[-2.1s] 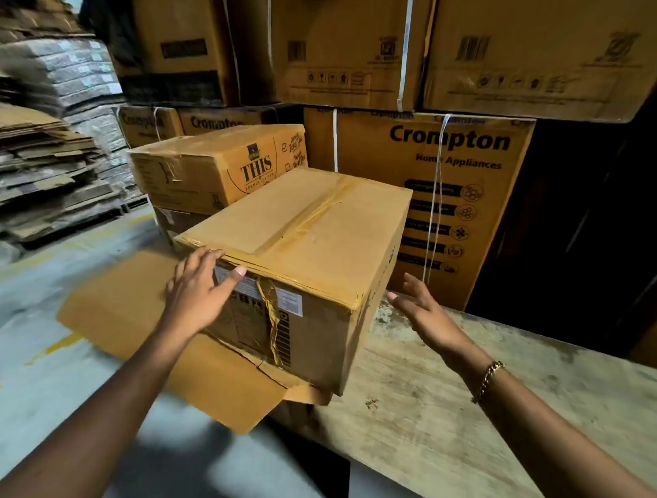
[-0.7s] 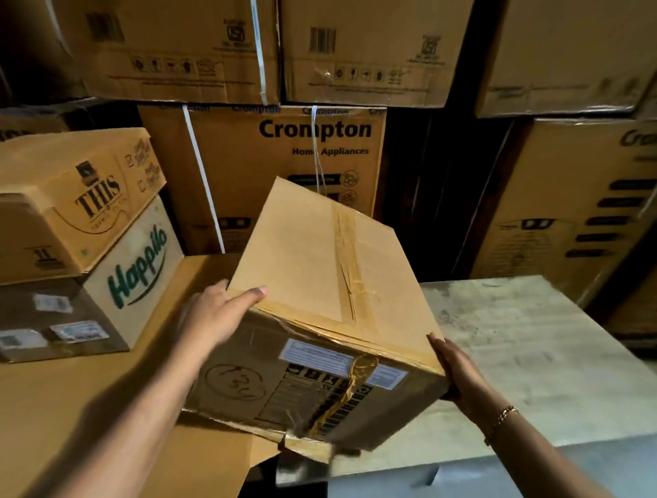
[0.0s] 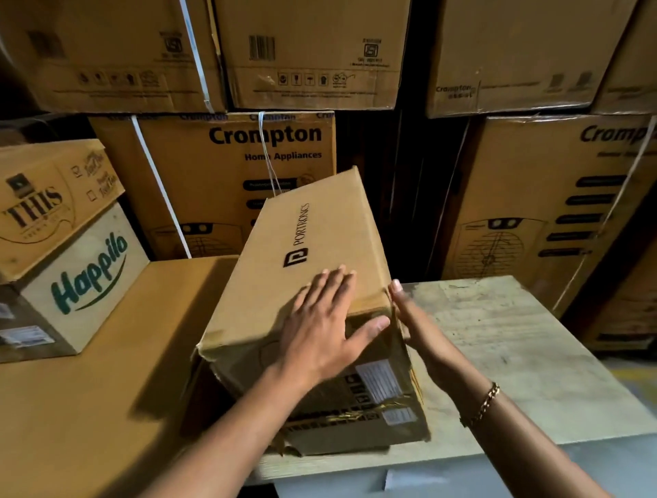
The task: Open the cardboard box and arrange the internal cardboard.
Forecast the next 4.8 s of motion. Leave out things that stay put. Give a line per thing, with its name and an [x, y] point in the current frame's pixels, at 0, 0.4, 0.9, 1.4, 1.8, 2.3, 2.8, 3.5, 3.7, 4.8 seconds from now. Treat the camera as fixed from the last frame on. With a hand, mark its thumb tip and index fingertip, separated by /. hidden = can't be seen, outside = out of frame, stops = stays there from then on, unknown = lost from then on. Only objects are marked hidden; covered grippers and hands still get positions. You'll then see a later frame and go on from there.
large brown Portronics cardboard box: [313, 303] [367, 312] [348, 301] [399, 297] [458, 309] [461, 318] [459, 308] [457, 313] [461, 313] [490, 343]
left hand: [380, 316]/[352, 267] [300, 298]/[259, 289] [290, 292]/[285, 285] [403, 269]/[361, 235] [522, 336]/[481, 276] [574, 386]/[541, 327] [455, 332]/[429, 307] [453, 333]/[426, 312] [451, 333]/[426, 312] [438, 412]/[383, 328]
right hand: [391, 284]/[370, 283] [431, 303]/[433, 297] [417, 290]/[414, 297] [488, 289]/[490, 287] [568, 277]/[537, 280] [579, 338]/[576, 332] [536, 352]/[534, 304] [628, 352]/outside [605, 347]/[585, 358] [591, 406]/[586, 340]

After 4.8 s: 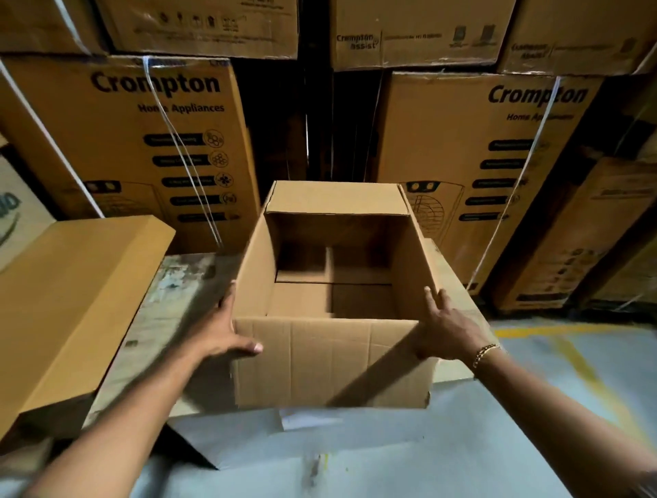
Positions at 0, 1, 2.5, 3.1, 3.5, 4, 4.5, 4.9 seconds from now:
large brown Portronics cardboard box: [334, 293] [333, 288] [327, 256] [371, 256] [400, 254] [414, 258] [450, 280] [455, 279]
left hand: [266, 353]/[235, 279] [277, 242]/[249, 221] [264, 242]/[256, 229] [300, 244]/[290, 233] [331, 238]/[321, 228] [338, 243]/[322, 238] [400, 382]/[360, 320] [402, 354]/[361, 332]
right hand: [415, 347]/[428, 289] [344, 268]/[354, 241] [373, 181]/[390, 182] [413, 182]/[417, 182] [437, 197]/[441, 185] [475, 240]/[477, 214] [537, 353]/[525, 294] [527, 335]/[532, 322]

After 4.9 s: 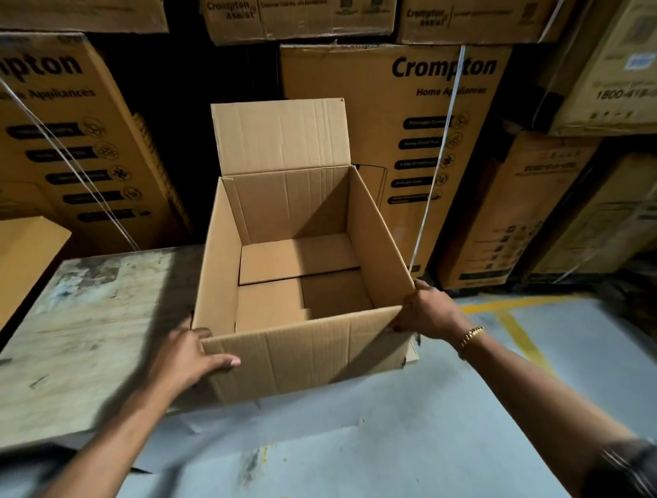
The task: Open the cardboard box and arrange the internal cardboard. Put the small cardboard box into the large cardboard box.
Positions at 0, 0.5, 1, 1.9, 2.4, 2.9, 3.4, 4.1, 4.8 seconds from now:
large brown Portronics cardboard box: [303, 277] [337, 283] [345, 291] [342, 291] [271, 276] stops
left hand: [242, 363]/[211, 340] [298, 380]/[259, 354] [292, 344]/[239, 306] [259, 315]/[229, 312] [13, 351]/outside outside outside outside outside
right hand: [388, 329]/[401, 314] [442, 338]/[447, 319] [449, 290]/[467, 263] [448, 294]/[462, 264] [206, 277]/[228, 228] outside outside outside outside

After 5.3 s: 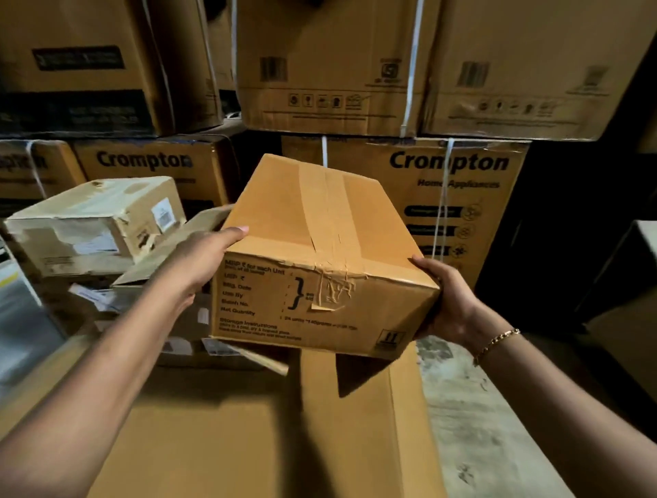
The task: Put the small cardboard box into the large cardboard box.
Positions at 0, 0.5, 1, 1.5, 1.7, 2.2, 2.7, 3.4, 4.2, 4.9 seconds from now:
small orange-brown cardboard box: [323, 257] [444, 362] [481, 390] [531, 408] [527, 407] [556, 408] [600, 413] [585, 441] [608, 436] [587, 430]
left hand: [247, 222]/[252, 241] [454, 321]/[415, 320] [599, 413]/[537, 359] [650, 473]/[597, 416] [570, 443]/[506, 380] [558, 435]/[548, 447] outside/[604, 428] [488, 467]/[460, 475] [622, 476]/[553, 475] [569, 441]/[494, 439]
right hand: [411, 261]/[398, 278] [551, 427]/[522, 431] [580, 491]/outside [638, 463]/[600, 475] outside/[615, 454] outside/[650, 451] outside outside outside outside

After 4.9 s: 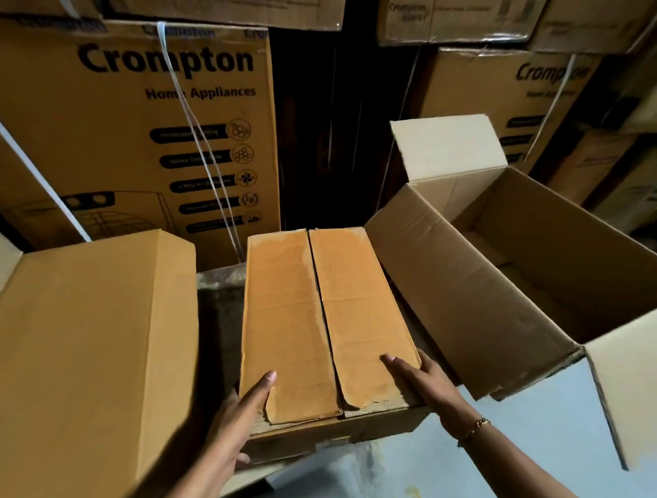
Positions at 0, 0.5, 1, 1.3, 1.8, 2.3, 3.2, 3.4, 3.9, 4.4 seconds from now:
small orange-brown cardboard box: [328, 334] [480, 191] outside outside [630, 200] [595, 233] [555, 268] [550, 266] [567, 266] [574, 260]
left hand: [274, 368]/[238, 380] [415, 240]/[352, 245] outside/[564, 189] [594, 200]/[558, 216] [605, 205]/[552, 227] [577, 260]/[559, 263] [556, 298]/[525, 271] [573, 294]/[532, 267] [535, 273]/[513, 246] [521, 283]/[503, 255]
right hand: [386, 354]/[395, 354] [591, 211]/[572, 203] outside outside outside [635, 228]/[629, 243] [576, 276]/[556, 249] [564, 277]/[545, 248] [580, 281]/[557, 265] [625, 239]/[604, 224]

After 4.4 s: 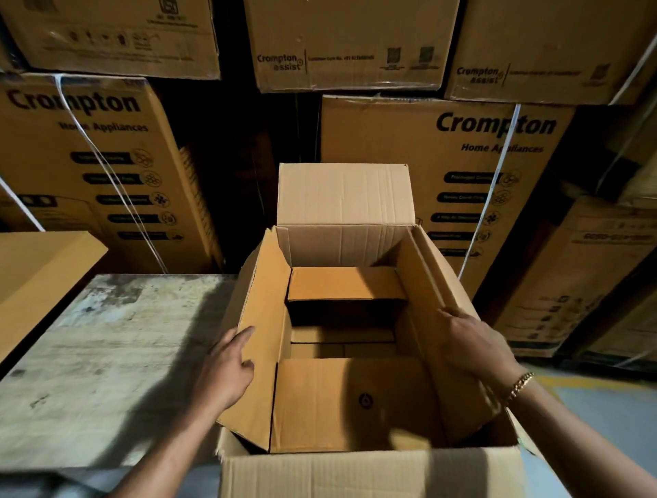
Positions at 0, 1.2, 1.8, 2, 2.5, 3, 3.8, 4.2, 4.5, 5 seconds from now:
small orange-brown cardboard box: [349, 349] [347, 353] [355, 354] [355, 354] [349, 346] [348, 341] [343, 326] [345, 323] [344, 320] [345, 317]
left hand: [252, 357]/[251, 319] [278, 392]/[269, 352] [294, 406]/[289, 382] [282, 418]/[293, 375] [299, 362]/[292, 319] [305, 286]/[289, 261] [310, 263]/[298, 240] [311, 255]/[301, 229] [316, 249]/[306, 223] [316, 250]/[306, 227]
right hand: [441, 341]/[434, 316] [438, 431]/[427, 417] [425, 382]/[421, 377] [393, 354]/[392, 344] [358, 332]/[364, 309] [359, 299]/[367, 262] [358, 265]/[366, 234] [361, 261]/[369, 231] [364, 252]/[374, 226] [376, 246]/[376, 229]

